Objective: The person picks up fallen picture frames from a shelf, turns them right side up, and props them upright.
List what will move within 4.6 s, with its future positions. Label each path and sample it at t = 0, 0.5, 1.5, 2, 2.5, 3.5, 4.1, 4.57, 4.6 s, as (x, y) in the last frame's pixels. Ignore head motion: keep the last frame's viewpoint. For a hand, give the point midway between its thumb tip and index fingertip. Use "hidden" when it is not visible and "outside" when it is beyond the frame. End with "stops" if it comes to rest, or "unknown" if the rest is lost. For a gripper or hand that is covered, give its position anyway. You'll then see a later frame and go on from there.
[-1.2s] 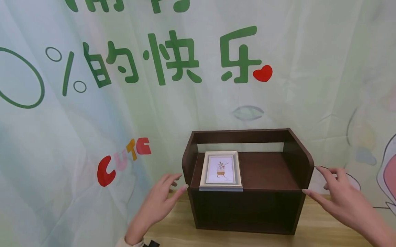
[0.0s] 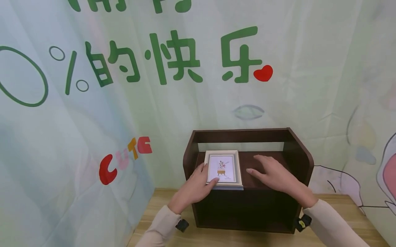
cream picture frame with plant print: (222, 169) (222, 169) (222, 169) (223, 167) (223, 162) (221, 157) stops
left hand: (207, 171) (205, 168) (200, 169) (200, 167) (199, 162) (196, 161) stops
right hand: (243, 164) (232, 158) (228, 159) (233, 157) (234, 149) (233, 148) (232, 166) (232, 171) (232, 172)

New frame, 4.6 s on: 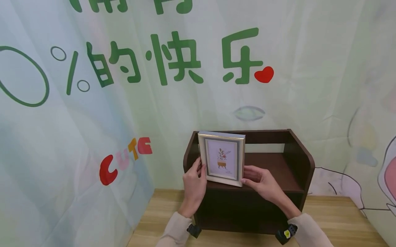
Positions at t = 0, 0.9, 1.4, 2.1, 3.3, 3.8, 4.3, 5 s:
left hand: (196, 160) (201, 152) (210, 148) (210, 149) (211, 140) (223, 147) (223, 147) (227, 146)
right hand: (232, 173) (226, 176) (214, 181) (211, 182) (216, 182) (216, 182) (222, 167) (230, 166)

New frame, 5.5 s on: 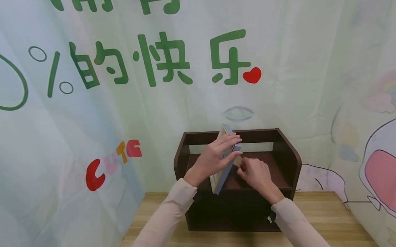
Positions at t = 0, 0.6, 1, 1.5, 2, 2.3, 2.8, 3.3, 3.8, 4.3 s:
left hand: (232, 148) (236, 149) (237, 148) (219, 136) (212, 140) (212, 144) (204, 145) (198, 149) (193, 154) (192, 155)
right hand: (233, 168) (233, 170) (232, 170) (230, 174) (216, 178) (217, 174) (227, 171) (232, 164) (231, 160) (230, 159)

